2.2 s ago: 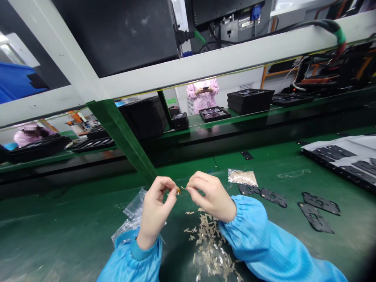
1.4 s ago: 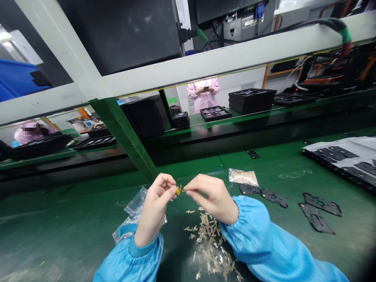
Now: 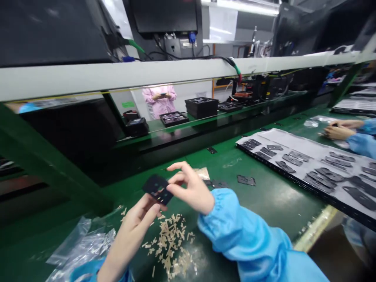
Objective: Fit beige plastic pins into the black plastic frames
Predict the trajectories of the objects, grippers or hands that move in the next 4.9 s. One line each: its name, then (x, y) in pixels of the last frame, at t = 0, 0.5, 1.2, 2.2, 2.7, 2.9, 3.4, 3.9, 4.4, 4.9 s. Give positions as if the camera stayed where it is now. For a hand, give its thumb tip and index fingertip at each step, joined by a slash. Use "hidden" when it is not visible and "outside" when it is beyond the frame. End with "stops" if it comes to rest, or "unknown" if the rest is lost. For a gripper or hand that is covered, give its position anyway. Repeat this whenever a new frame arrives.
black plastic frame: (157, 189) (110, 196) (112, 200) (110, 198) (115, 200) (107, 205) (102, 210) (108, 204) (113, 200) (120, 199)
small beige pin: (137, 199) (136, 191) (137, 198) (137, 202) (138, 203) hidden hidden hidden hidden hidden
left hand: (160, 202)/(163, 198) (130, 204)/(135, 214) (128, 210)/(125, 230) (121, 211)/(123, 231) (126, 211)/(127, 229) (120, 217)/(128, 228) (115, 222)/(123, 231) (119, 213)/(129, 221) (124, 208)/(132, 215) (128, 207)/(129, 220)
right hand: (172, 185)/(171, 170) (143, 192)/(143, 195) (141, 197)/(141, 202) (140, 202)/(141, 205) (141, 204)/(143, 205) (138, 211)/(141, 210) (127, 225)/(134, 221) (124, 216)/(139, 221) (127, 209)/(137, 217) (126, 223)/(127, 211)

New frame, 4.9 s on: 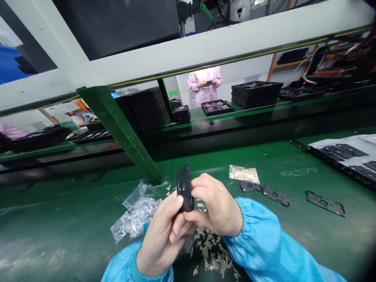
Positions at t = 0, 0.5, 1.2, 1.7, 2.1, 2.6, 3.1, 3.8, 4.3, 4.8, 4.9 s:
black plastic frame: (185, 189) (177, 189) (266, 157) stops
small beige pin: hidden hidden hidden hidden hidden (194, 175) (194, 186) (195, 186) (190, 182) stops
left hand: (185, 195)/(184, 207) (180, 198)/(183, 206) (199, 187)/(200, 188) (206, 197)/(208, 198) (203, 192)/(203, 197) (194, 179)/(196, 183) (192, 184)/(194, 189) (193, 184)/(194, 191) (186, 185)/(188, 190) (186, 185)/(188, 193) (184, 183)/(184, 191)
right hand: (187, 214)/(185, 200) (194, 202)/(206, 212) (212, 190)/(214, 188) (218, 209)/(219, 207) (201, 199)/(204, 195) (195, 180)/(197, 185) (197, 182)/(197, 189) (196, 183)/(197, 190) (203, 184)/(196, 186) (201, 183)/(199, 190) (201, 182)/(201, 192)

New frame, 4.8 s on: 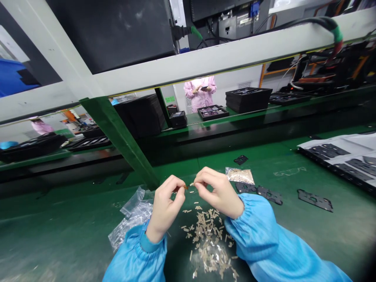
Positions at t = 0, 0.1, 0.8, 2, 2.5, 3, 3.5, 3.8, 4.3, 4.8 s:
black plastic frame: (270, 195) (270, 195) (270, 195) (174, 176) (176, 184) (174, 184) (175, 186) stops
small beige pin: (186, 187) (186, 186) (213, 187) (191, 182) (191, 187) (188, 190) (187, 190) stops
left hand: (184, 187)/(185, 194) (182, 185)/(182, 192) (185, 188)/(188, 194) (179, 185)/(181, 192) (180, 193)/(181, 204) (177, 194)/(178, 206) (177, 195)/(177, 211) stops
right hand: (197, 184)/(196, 191) (197, 183)/(198, 192) (222, 186)/(217, 187) (195, 180)/(195, 185) (195, 187)/(196, 193) (192, 190)/(193, 195) stops

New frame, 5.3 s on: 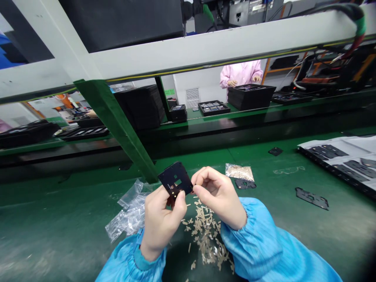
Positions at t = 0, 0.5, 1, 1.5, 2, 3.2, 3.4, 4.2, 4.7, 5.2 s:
black plastic frame: (176, 180) (176, 180) (176, 181) (180, 186) (178, 185) (176, 182) (176, 182) (177, 183) (176, 187) (176, 192)
left hand: (181, 190)/(181, 203) (181, 192)/(182, 202) (181, 192)/(183, 201) (183, 195)/(186, 200) (181, 194)/(184, 203) (181, 194)/(183, 205) (181, 194)/(184, 205) (178, 194)/(183, 201) (178, 197)/(181, 204) (179, 201)/(182, 210)
right hand: (194, 188)/(199, 191) (196, 188)/(199, 193) (196, 190)/(200, 195) (196, 188)/(200, 193) (193, 189)/(199, 191) (191, 189)/(198, 192) (192, 190)/(198, 193) (192, 192)/(198, 196) (192, 200)/(199, 200) (191, 207)/(200, 207)

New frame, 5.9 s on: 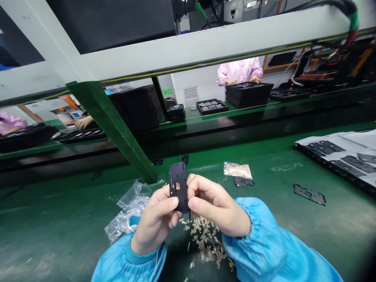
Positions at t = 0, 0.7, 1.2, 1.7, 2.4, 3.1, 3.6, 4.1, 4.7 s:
black plastic frame: (179, 187) (180, 185) (177, 186) (184, 167) (212, 158) stops
small beige pin: hidden hidden hidden hidden hidden hidden (188, 180) (185, 172) (185, 177)
left hand: (181, 196)/(181, 204) (183, 194)/(186, 198) (181, 196)/(183, 199) (178, 174)/(180, 172) (175, 185)/(174, 181) (179, 181)/(179, 181) (188, 179)/(186, 176) (185, 177)/(186, 181) (185, 180)/(187, 187)
right hand: (188, 202)/(195, 207) (183, 207)/(188, 200) (190, 204)/(200, 211) (195, 175)/(201, 183) (190, 198)/(191, 196) (196, 194)/(196, 197) (189, 180)/(191, 181) (188, 173)/(190, 178) (188, 178)/(186, 182)

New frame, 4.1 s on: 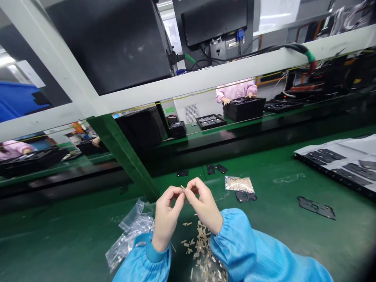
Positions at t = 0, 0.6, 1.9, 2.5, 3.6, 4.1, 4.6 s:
black plastic frame: (182, 172) (182, 172) (182, 172) (182, 172) (162, 187) (165, 193) (167, 193)
small beige pin: (183, 188) (184, 193) (177, 197) hidden (180, 191) (182, 195) (182, 197)
left hand: (184, 194)/(185, 197) (184, 197)/(186, 203) (176, 200)/(171, 207) (177, 190)/(179, 191) (169, 200)/(172, 213) (171, 208)/(173, 226) (171, 209)/(179, 214)
right hand: (186, 190)/(188, 194) (186, 194)/(185, 198) (190, 201)/(184, 205) (198, 170)/(198, 170) (185, 189)/(185, 193) (188, 196)/(189, 200) (187, 197)/(187, 201)

